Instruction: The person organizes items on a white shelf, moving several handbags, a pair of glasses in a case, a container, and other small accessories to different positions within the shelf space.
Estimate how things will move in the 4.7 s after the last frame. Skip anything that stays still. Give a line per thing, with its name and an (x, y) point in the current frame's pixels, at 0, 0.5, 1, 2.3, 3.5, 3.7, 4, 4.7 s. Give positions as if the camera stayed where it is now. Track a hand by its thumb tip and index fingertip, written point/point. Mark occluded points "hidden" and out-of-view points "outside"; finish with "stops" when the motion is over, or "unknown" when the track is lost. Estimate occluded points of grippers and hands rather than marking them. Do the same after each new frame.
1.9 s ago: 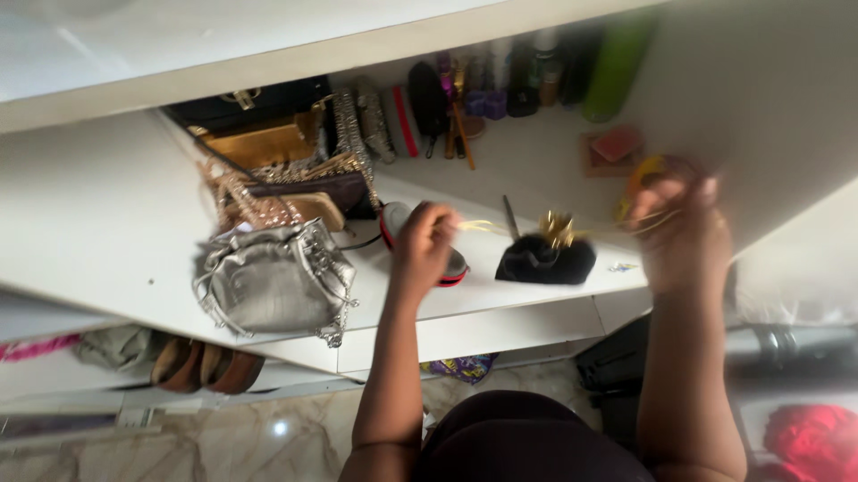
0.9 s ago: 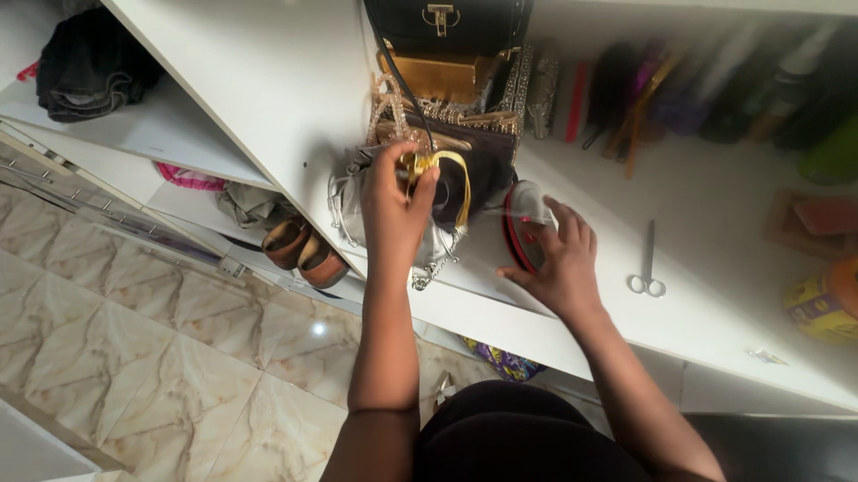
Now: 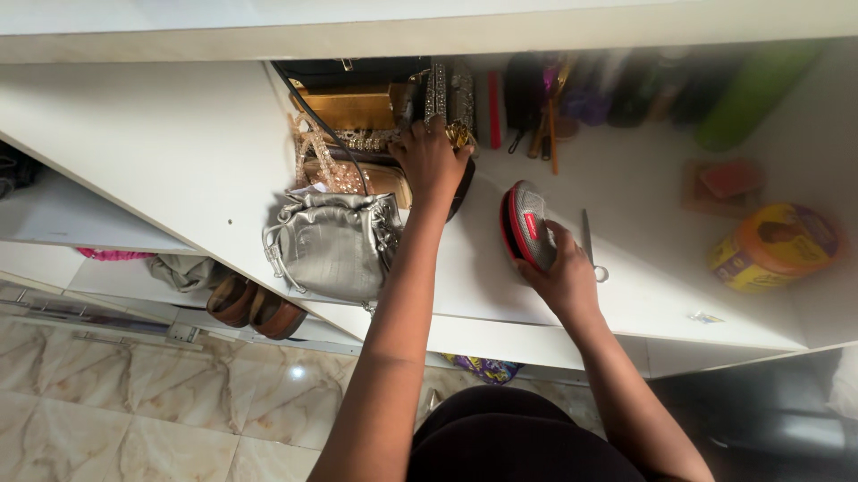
grey glasses case with red zipper: (528, 228) (545, 232) (563, 253) (589, 338) (767, 329) (759, 332) (769, 333) (705, 333)
left hand: (468, 147)/(437, 125) (472, 152)/(437, 118) (542, 235)/(518, 217) (549, 308)/(560, 282) (662, 375)/(653, 370) (633, 362)/(626, 361) (643, 382)/(638, 381) (650, 390)/(655, 380)
right hand: (517, 266)/(550, 222) (539, 266)/(577, 226) (629, 270)/(593, 245) (667, 369)/(717, 386) (739, 312)/(701, 289) (734, 316)/(695, 295) (736, 319)/(696, 297) (685, 320)/(654, 285)

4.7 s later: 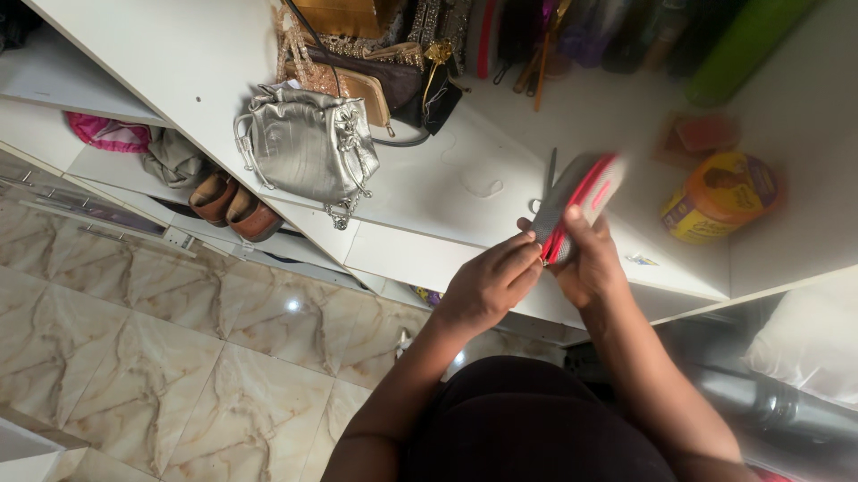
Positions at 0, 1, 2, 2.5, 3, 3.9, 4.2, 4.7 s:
grey glasses case with red zipper: (576, 205) (456, 202) (474, 209) (509, 219) (495, 216) (478, 70) outside (488, 15)
left hand: (533, 266)/(536, 255) (438, 252)/(432, 247) (428, 247)/(416, 245) (437, 267)/(424, 266) (422, 246)/(419, 243) (458, 94)/(444, 61) (494, 12)/outside (521, 112)/(501, 84)
right hand: (576, 209)/(567, 188) (481, 217)/(470, 212) (457, 222)/(476, 212) (529, 234)/(479, 202) (519, 233)/(452, 238) (608, 175)/(564, 171) (578, 194)/(572, 189) (538, 223)/(543, 207)

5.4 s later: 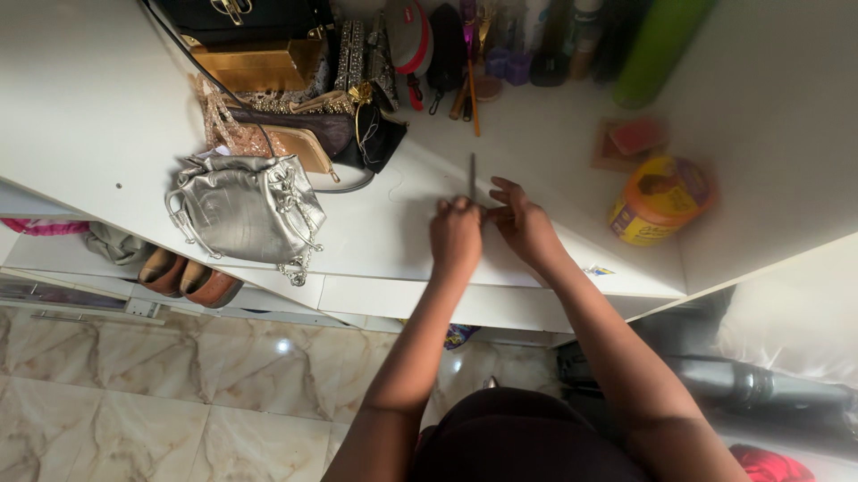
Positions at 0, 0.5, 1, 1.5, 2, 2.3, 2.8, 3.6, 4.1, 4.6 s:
small metal scissors: (472, 187) (454, 103) stops
yellow jar with orange lid: (660, 199) (660, 199) (652, 178) (619, 187) (522, 230) (526, 217) (481, 206) (469, 191) (609, 163) (627, 124)
stacked pink makeup palettes: (631, 142) (631, 142) (631, 142) (631, 142) (631, 142) (631, 142) (607, 140) (543, 92) (560, 95) (568, 94)
left hand: (470, 215)/(471, 218) (449, 125)/(446, 128) (601, 241)/(596, 170) (609, 231)/(574, 161) (478, 197)/(523, 202) (528, 257)/(484, 194) (450, 218)/(451, 195) (445, 200)/(435, 183) (614, 196)/(588, 136) (579, 86)/(584, 64)
right hand: (498, 220)/(498, 187) (511, 230)/(510, 218) (628, 189)/(663, 163) (644, 202)/(671, 150) (533, 273)/(529, 214) (569, 182)/(542, 167) (602, 155)/(618, 140) (536, 117)/(554, 88) (620, 145)/(614, 129) (569, 135)/(579, 106)

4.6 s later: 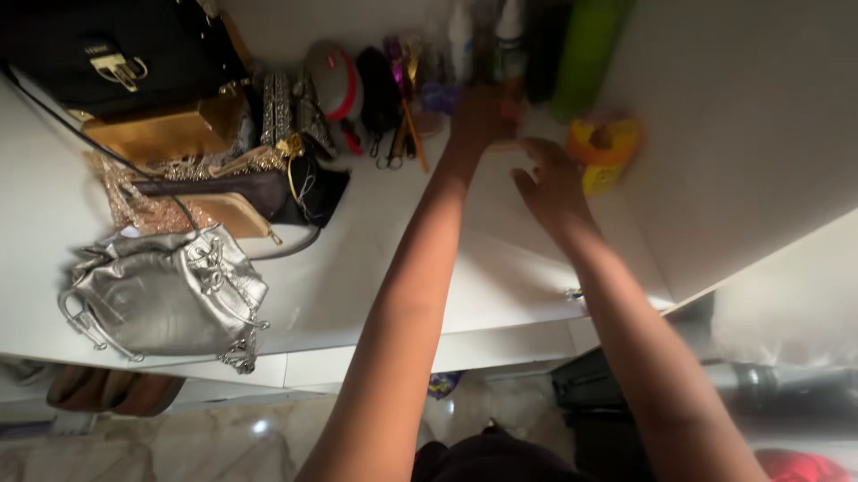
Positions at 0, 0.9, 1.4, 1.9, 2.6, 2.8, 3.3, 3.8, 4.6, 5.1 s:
stacked pink makeup palettes: (507, 126) (493, 127) (490, 134) (495, 132) (490, 122) (496, 119) (495, 107) stops
small black cosmetic jar: hidden hidden (459, 91) (500, 115) (500, 91) stops
small foundation bottle: (509, 83) (509, 83) (509, 83) (504, 72) (467, 76) (469, 72) hidden hidden hidden hidden
left hand: (516, 116)/(517, 95) (489, 85)/(474, 70) (499, 92)/(480, 73) (520, 79)/(490, 76) (472, 72)/(460, 74) (469, 71)/(460, 74) (568, 245)/(574, 238) (469, 301)/(481, 278) (301, 329)/(294, 329) (318, 249)/(309, 231)
right hand: (519, 170)/(523, 139) (502, 161)/(523, 148) (492, 160)/(512, 147) (472, 162)/(481, 139) (490, 149)/(492, 131) (503, 136)/(498, 123) (622, 85)/(607, 91) (587, 94)/(578, 99) (302, 363)/(287, 313) (365, 230)/(362, 220)

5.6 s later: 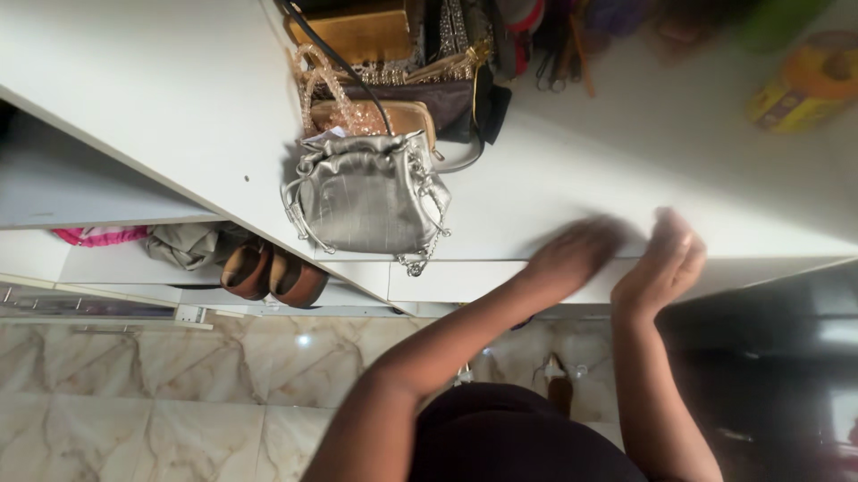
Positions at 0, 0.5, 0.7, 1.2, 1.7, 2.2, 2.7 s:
left hand: (605, 254)/(613, 230) (574, 290)/(585, 286) (668, 352)/(691, 319) outside outside (661, 307)/(632, 268) (621, 365)/(579, 303)
right hand: (682, 237)/(670, 225) (583, 282)/(543, 268) (684, 313)/(650, 299) outside outside outside/(784, 272) (804, 420)/(709, 339)

